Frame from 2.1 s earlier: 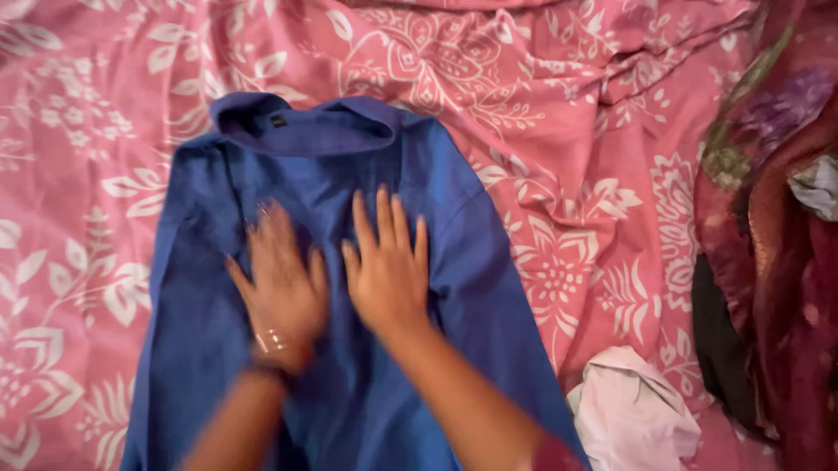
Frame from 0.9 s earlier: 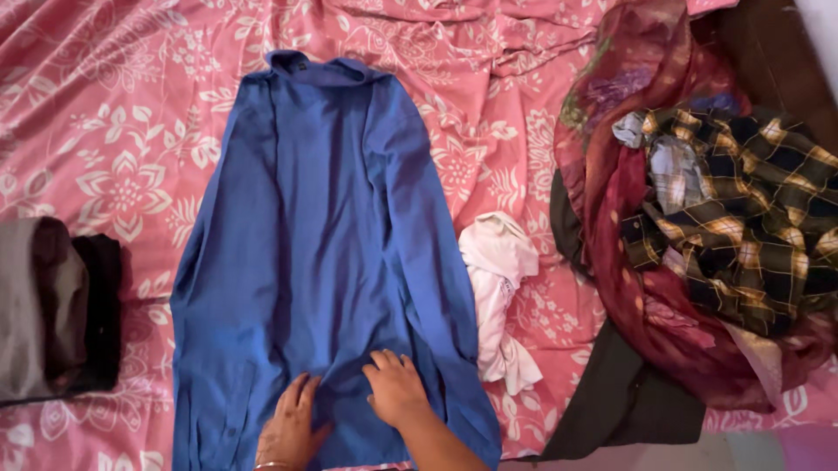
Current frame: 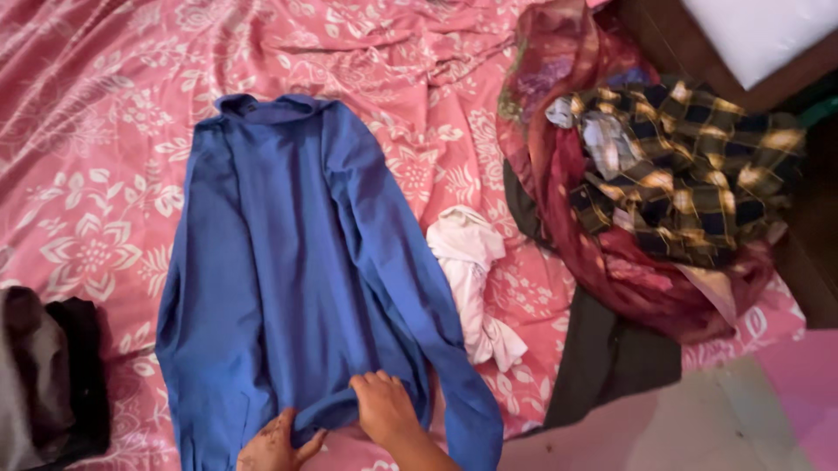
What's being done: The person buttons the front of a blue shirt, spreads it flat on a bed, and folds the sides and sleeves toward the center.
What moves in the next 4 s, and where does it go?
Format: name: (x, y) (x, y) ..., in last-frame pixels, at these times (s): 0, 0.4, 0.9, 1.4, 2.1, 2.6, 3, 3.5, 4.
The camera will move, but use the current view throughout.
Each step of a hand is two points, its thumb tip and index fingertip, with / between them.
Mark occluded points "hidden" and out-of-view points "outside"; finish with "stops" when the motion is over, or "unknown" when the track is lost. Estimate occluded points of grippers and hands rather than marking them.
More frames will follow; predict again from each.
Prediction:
blue long-sleeved shirt: (301, 268) (320, 279) (304, 300) (307, 282) (316, 271) (326, 237) (326, 237) (303, 254) (295, 264)
crumpled white garment: (469, 279) (469, 279) (469, 279) (469, 279) (469, 279) (470, 268) (632, 145) (547, 190) (547, 190)
left hand: (317, 420)/(294, 394) (296, 462)/(304, 438) outside/(315, 447) (404, 394)/(395, 372) (440, 331)/(423, 317) (481, 264)/(471, 225) (599, 196)/(606, 152) (401, 355)/(385, 343) (412, 366)/(405, 351)
right hand: (366, 399)/(355, 388) (388, 446)/(380, 417) (392, 441)/(383, 429) (406, 385)/(404, 371) (456, 319)/(453, 301) (494, 252)/(498, 233) (635, 140)/(660, 117) (419, 342)/(414, 324) (398, 335)/(404, 335)

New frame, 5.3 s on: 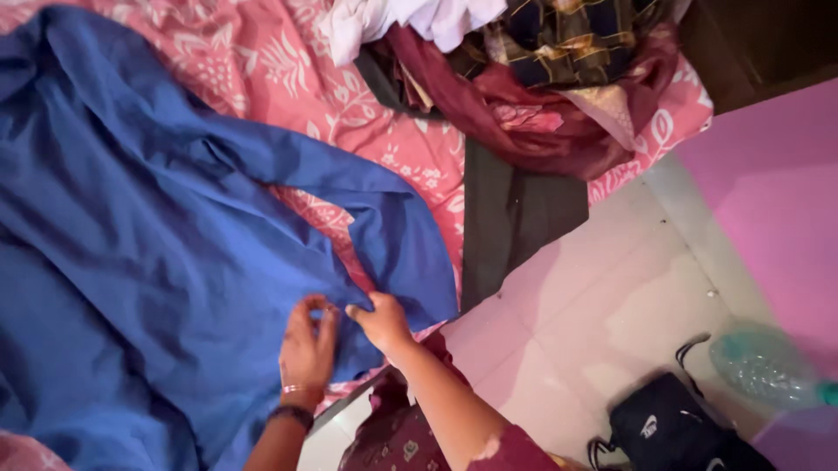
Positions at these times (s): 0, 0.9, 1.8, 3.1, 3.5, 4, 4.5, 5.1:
blue long-sleeved shirt: (138, 249) (162, 267) (204, 280) (244, 271) (261, 275) (258, 271) (251, 279) (254, 267)
left hand: (331, 314)/(322, 304) (317, 343)/(295, 324) (451, 368)/(442, 358) (270, 459)/(238, 443) outside outside/(242, 466) outside outside
right hand: (346, 314)/(355, 311) (335, 403)/(336, 331) (443, 364)/(428, 338) (338, 428)/(332, 415) (267, 469)/(261, 432) outside/(287, 429) outside (260, 464)/(260, 455)

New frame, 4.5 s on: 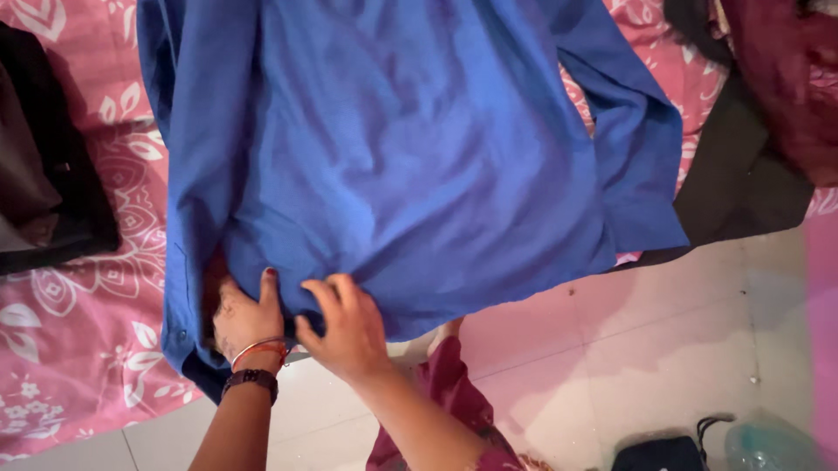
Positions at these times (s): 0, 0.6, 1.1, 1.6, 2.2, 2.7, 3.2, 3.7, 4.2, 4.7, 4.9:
blue long-sleeved shirt: (399, 85) (401, 74) (398, 74) (354, 43) (335, 32) outside outside outside outside outside outside
left hand: (262, 268)/(225, 267) (252, 289)/(228, 295) (267, 249)/(228, 236) (244, 117)/(230, 102) outside/(92, 7) outside outside outside outside outside outside
right hand: (309, 316)/(312, 285) (312, 284)/(312, 276) (282, 260)/(295, 262) (254, 79)/(243, 63) outside outside outside outside outside outside outside

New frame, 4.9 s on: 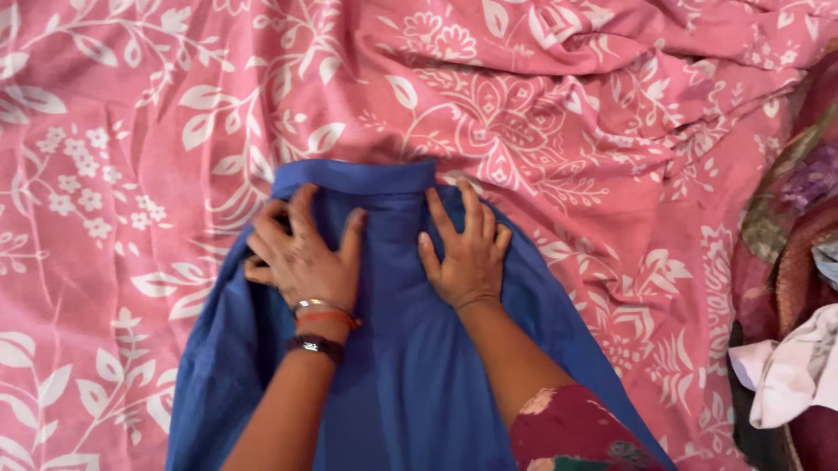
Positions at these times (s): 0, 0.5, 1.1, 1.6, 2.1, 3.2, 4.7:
blue long-sleeved shirt: (399, 419) (393, 417) (393, 432) (395, 419) outside outside outside
left hand: (363, 215)/(311, 188) (396, 251)/(361, 203) (398, 245)/(343, 192) (396, 227)/(341, 174) (402, 456)/(378, 401) outside outside
right hand: (421, 238)/(434, 190) (416, 239)/(426, 193) (494, 277)/(510, 233) (427, 340)/(444, 288) (457, 356)/(494, 312) outside outside

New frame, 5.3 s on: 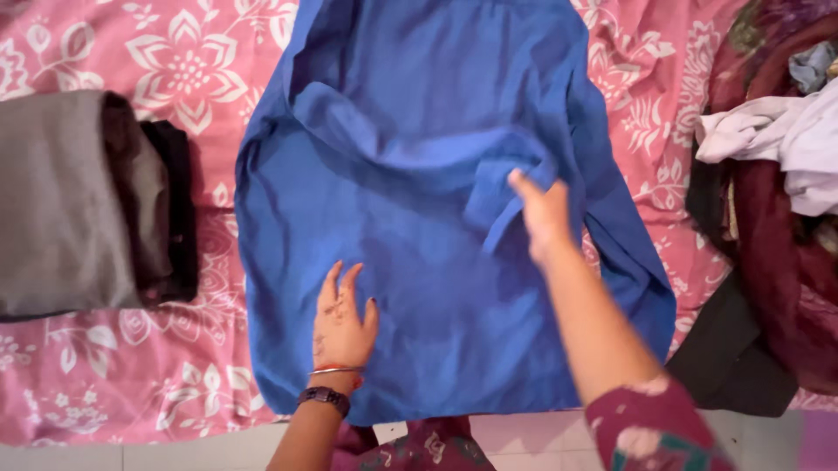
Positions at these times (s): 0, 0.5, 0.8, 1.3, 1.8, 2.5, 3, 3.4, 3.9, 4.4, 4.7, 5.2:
blue long-sleeved shirt: (426, 190) (407, 170) (405, 179) (419, 180) (436, 179) (453, 177) (452, 187) (451, 189) (457, 191) (479, 227) (489, 228) (496, 243)
left hand: (371, 301)/(358, 265) (373, 282)/(353, 244) (375, 274)/(356, 233) (363, 233)/(347, 190) (315, 171)/(294, 94) (322, 148)/(308, 138) (355, 237)/(343, 216) (384, 285)/(369, 266) (424, 345)/(396, 328) (396, 402)/(383, 379) (401, 403)/(365, 370) (389, 428)/(373, 365)
right hand: (513, 176)/(515, 173) (453, 140)/(487, 96) (416, 155)/(436, 92) (396, 158)/(398, 120) (351, 177)/(351, 134) (310, 125)/(316, 148) (342, 164)/(353, 167) (373, 206)/(377, 199) (399, 275)/(404, 268) (451, 326)/(457, 322) (462, 353)/(465, 344) (446, 409)/(444, 350)

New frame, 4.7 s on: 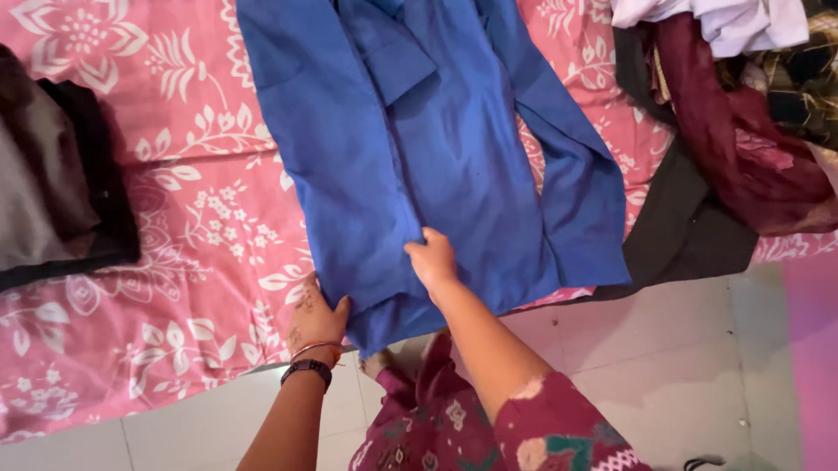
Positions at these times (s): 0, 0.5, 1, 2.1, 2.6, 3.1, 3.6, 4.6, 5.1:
blue long-sleeved shirt: (419, 111) (426, 123) (433, 131) (407, 105) (401, 108) (394, 112) (387, 87) (383, 55) (388, 45)
left hand: (347, 295)/(309, 268) (340, 324)/(316, 262) (341, 338)/(330, 343) (354, 190)/(326, 156) (332, 106)/(303, 68) (329, 95)/(301, 57) (316, 67)/(292, 23) (322, 2)/outside outside
right hand: (409, 248)/(412, 242) (393, 295)/(384, 234) (430, 274)/(425, 274) (365, 171)/(372, 134) (344, 103)/(347, 65) (336, 92)/(348, 59) (330, 80)/(343, 31) outside outside

